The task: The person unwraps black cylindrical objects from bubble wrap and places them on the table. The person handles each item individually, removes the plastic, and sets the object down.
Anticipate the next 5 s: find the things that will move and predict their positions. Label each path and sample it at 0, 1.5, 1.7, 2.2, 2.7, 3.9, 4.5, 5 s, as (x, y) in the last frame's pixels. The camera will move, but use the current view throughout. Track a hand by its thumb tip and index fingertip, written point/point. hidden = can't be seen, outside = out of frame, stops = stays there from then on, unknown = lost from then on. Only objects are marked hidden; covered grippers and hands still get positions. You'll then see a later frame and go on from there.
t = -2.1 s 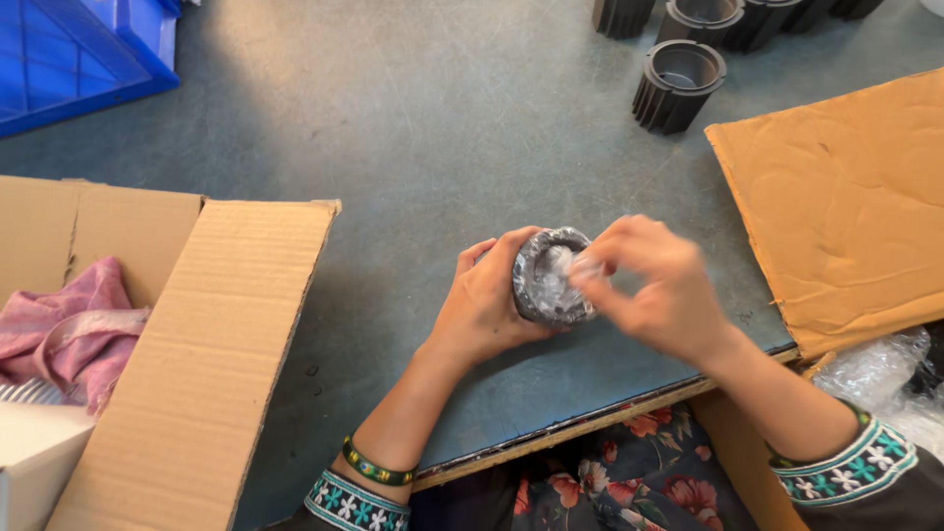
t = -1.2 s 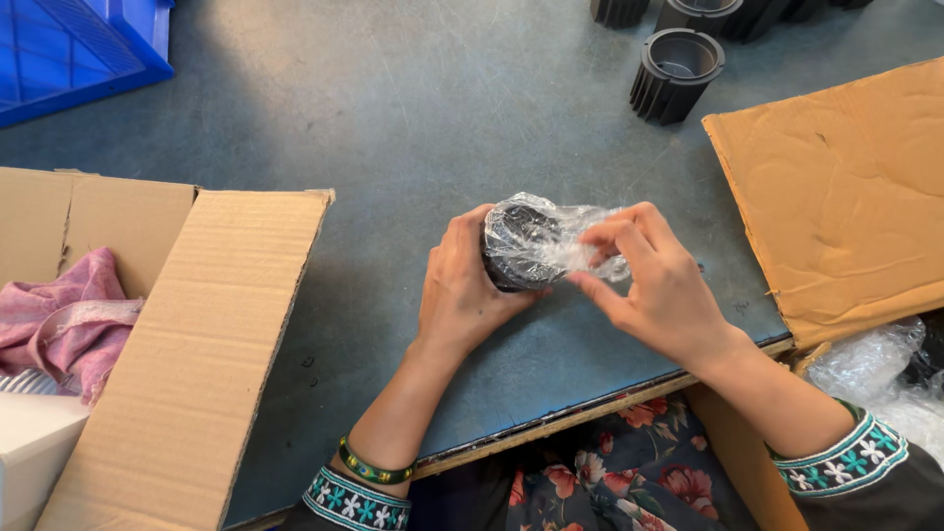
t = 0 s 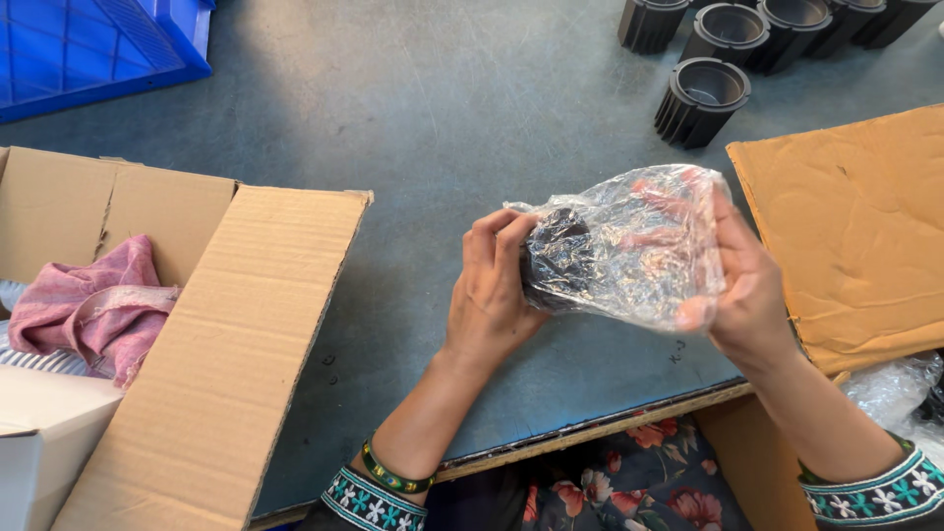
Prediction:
black ribbed cylinder: (558, 261) (595, 248) (597, 251) (591, 250) (685, 211) (713, 103) (738, 77) (783, 57)
black ribbed cylinder: (701, 102) (701, 102) (701, 102) (701, 102) (701, 102) (740, 42) (761, 14) (770, 11)
clear plastic wrap bag: (627, 248) (648, 263) (651, 267) (576, 245) (430, 285) (513, 333) (523, 314) (538, 308)
left hand: (567, 293)/(534, 212) (598, 295)/(551, 200) (595, 291)/(567, 213) (479, 223)/(469, 229) (358, 200)/(373, 190) (507, 231)/(511, 237) (517, 232)/(520, 239) (533, 249)/(528, 250)
right hand: (679, 319)/(684, 185) (665, 261)/(652, 242) (660, 266)/(648, 249) (658, 258)/(638, 255) (684, 228)/(693, 209) (674, 135)/(698, 93) (707, 95)/(735, 53) (728, 87)/(772, 36)

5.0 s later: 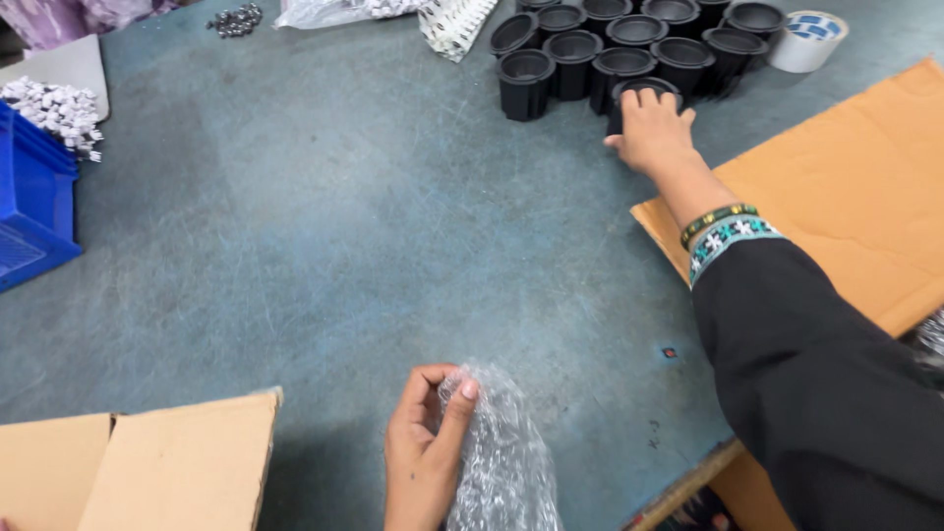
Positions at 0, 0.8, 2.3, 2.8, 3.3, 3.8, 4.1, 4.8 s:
clear plastic wrap bag: (499, 450) outside outside outside (660, 474) (720, 498) (701, 381) (617, 388)
crumpled clear plastic wrap: hidden hidden outside outside (645, 503) hidden hidden hidden
left hand: (473, 384)/(468, 381) (456, 405)/(466, 395) (462, 374)/(454, 352) (488, 400)/(456, 364) (631, 499)/(604, 466) outside (639, 409)/(633, 389) (520, 380)/(529, 353)
right hand: (606, 141)/(629, 91) outside outside (651, 519)/(639, 503) (660, 467)/(676, 410) (653, 380)/(668, 338) (629, 368)/(660, 343) (677, 385)/(669, 359)

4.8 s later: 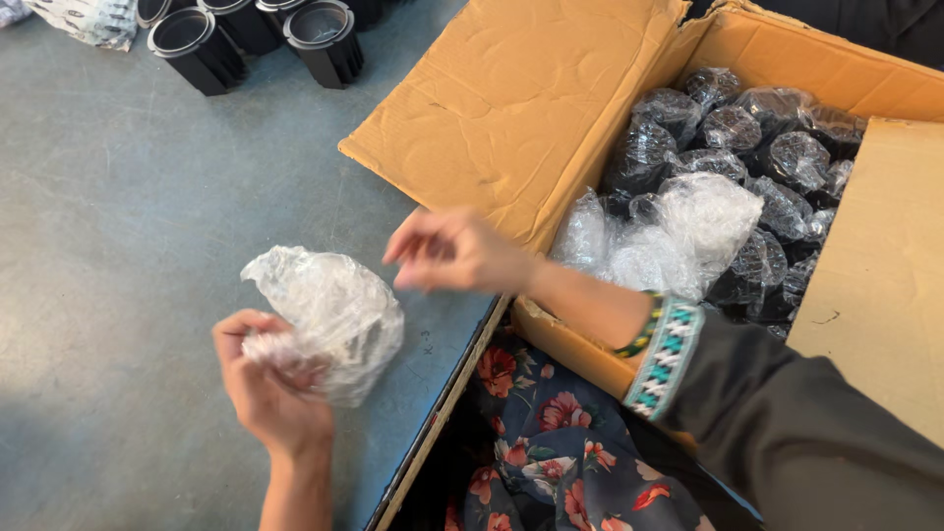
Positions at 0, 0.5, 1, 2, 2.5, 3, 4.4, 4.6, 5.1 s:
black ribbed cylinder: (643, 153) (653, 132) (660, 117) (333, 325) (313, 324) (293, 322) (300, 319) (293, 317) (296, 309)
clear plastic wrap bag: (327, 317) (273, 291) (270, 297) (103, 429) stops
clear plastic wrap bag: (643, 150) (653, 129) (660, 114) (334, 325) (313, 318) (294, 318) (323, 332) (314, 315) (308, 295)
left hand: (261, 352)/(260, 324) (315, 331)/(307, 307) (346, 318)/(322, 324) (370, 337)/(298, 276) (367, 335)/(288, 282) (342, 327)/(257, 283) (364, 333)/(272, 288) (358, 332)/(263, 286) (352, 330)/(259, 287)
right hand: (407, 284)/(398, 264) (621, 165)/(655, 114) (639, 109)/(685, 78) (367, 217)/(359, 213) (343, 333)/(316, 305) (346, 341)/(330, 312) (366, 340)/(358, 315) (371, 271)/(380, 269) (366, 307)/(344, 309)

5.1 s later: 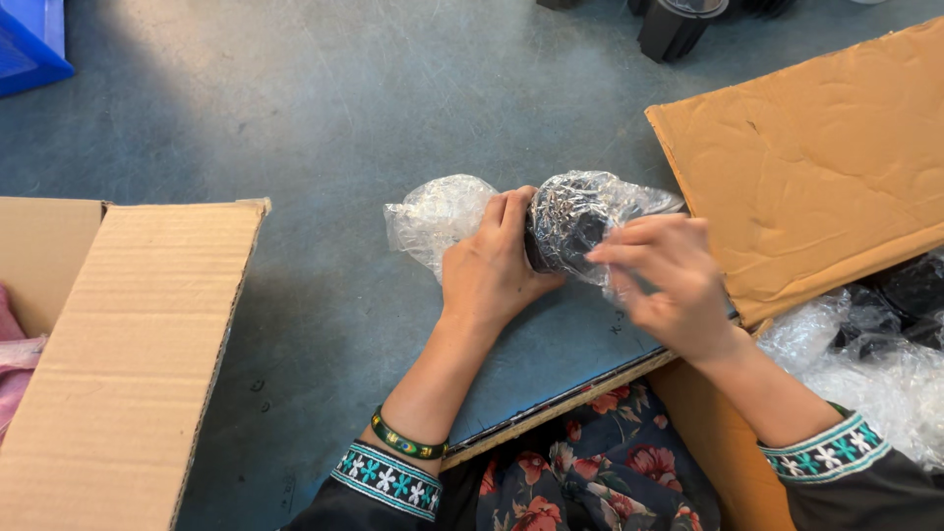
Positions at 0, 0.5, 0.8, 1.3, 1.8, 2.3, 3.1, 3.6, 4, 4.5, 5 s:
black ribbed cylinder: (568, 229) (580, 236) (581, 235) (611, 225) (587, 231) (583, 225) (636, 208) (575, 169) (594, 14) stops
clear plastic wrap bag: (597, 224) (601, 235) (601, 227) (627, 219) (605, 230) (572, 225) (512, 143) (430, 170) (448, 133) (519, 276) (523, 303)
left hand: (565, 274)/(530, 193) (572, 289)/(539, 195) (586, 295)/(534, 198) (573, 239)/(554, 198) (558, 220)/(545, 196) (491, 193)/(504, 191) (440, 167)/(434, 181) (367, 166)/(361, 152) (356, 177)/(399, 166) (499, 202)/(463, 220) (521, 226)/(483, 239)
right hand: (613, 265)/(604, 254) (581, 284)/(586, 261) (606, 259)/(608, 242) (681, 203)/(649, 180) (649, 231)/(619, 198) (639, 237)/(627, 220) (684, 201)/(659, 184) (568, 199)/(569, 169) (564, 194)/(570, 135) (886, 243)/(918, 220) (853, 313)/(869, 291)

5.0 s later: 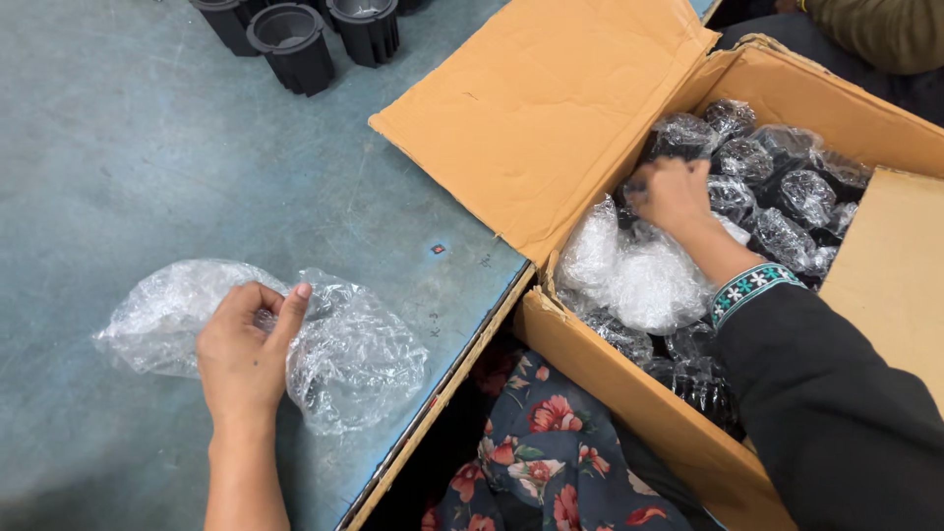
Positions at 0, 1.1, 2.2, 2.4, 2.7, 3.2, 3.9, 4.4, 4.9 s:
black ribbed cylinder: hidden (661, 143) (449, 152) (402, 187) (374, 197) (389, 197) stops
clear plastic wrap bag: (177, 314) (177, 314) (177, 314) (177, 314) (177, 314) (177, 314) (177, 314) (365, 220) (334, 233)
clear plastic wrap bag: (351, 354) (362, 345) (367, 347) (374, 347) (371, 349) (342, 331) (345, 376) (370, 294) (299, 316)
clear plastic wrap bag: hidden (660, 141) (443, 144) (392, 180) (362, 188) (388, 186) stops
left hand: (305, 287)/(277, 317) (321, 301)/(288, 299) (328, 303)/(297, 298) (333, 302)/(302, 298) (330, 305)/(299, 299) (296, 283)/(275, 280) (237, 307)/(274, 282) (358, 341)/(297, 275) (271, 306)/(248, 300)
right hand: (638, 205)/(639, 182) (643, 172)/(682, 124) (462, 145)/(458, 120) (402, 221)/(426, 150) (379, 239)/(408, 161) (421, 359)/(406, 230) (308, 360)/(294, 215) (369, 250)/(376, 239) (320, 332)/(314, 292)

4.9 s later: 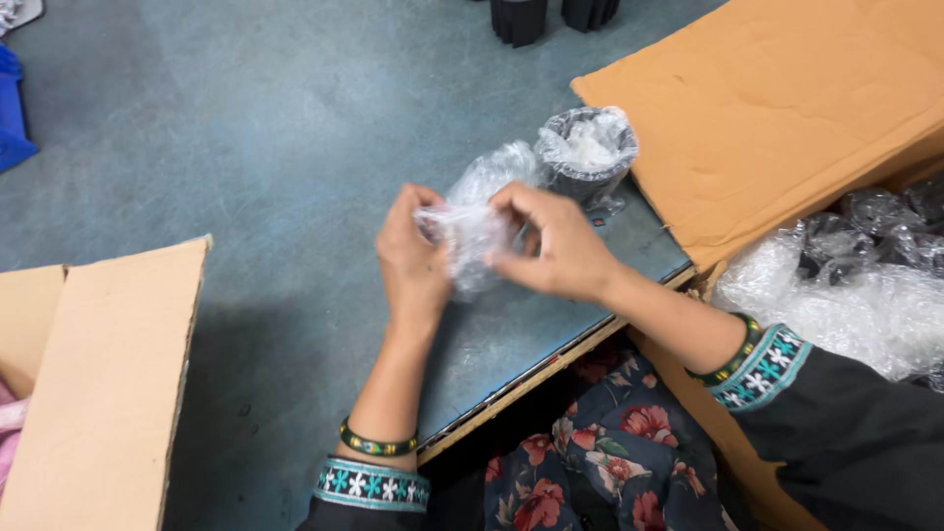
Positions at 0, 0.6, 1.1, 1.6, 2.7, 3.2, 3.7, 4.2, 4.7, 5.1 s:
black ribbed cylinder: (586, 155) (586, 155) (586, 155) (586, 155) (586, 155) (564, 155) (478, 218) (487, 227) (453, 207) (421, 194)
clear plastic wrap bag: (494, 184) (527, 176) (506, 253) (862, 236) (812, 347) (792, 363) stops
clear plastic wrap bag: (472, 240) (489, 243) (511, 310) (837, 261) (819, 339) hidden hidden hidden hidden hidden
clear plastic wrap bag: (587, 145) (587, 145) (587, 145) (587, 145) (587, 145) (561, 146) (477, 210) (491, 222) (521, 176) (483, 184)
left hand: (451, 225)/(436, 213) (507, 259)/(481, 204) (506, 374)/(531, 328) (331, 183)/(385, 173) (401, 190)/(442, 183) (421, 194)/(450, 190) (512, 265)/(449, 163) (485, 270)/(471, 187) (464, 243)/(420, 168) (437, 223)/(381, 160)
right hand: (488, 260)/(493, 223) (501, 231)/(531, 205) (505, 242)/(506, 236) (837, 181)/(887, 157) (712, 342)/(699, 318) (552, 193)/(558, 140) (504, 235)/(487, 217) (517, 233)/(509, 209) (628, 127)/(622, 134) (610, 219)/(591, 236)

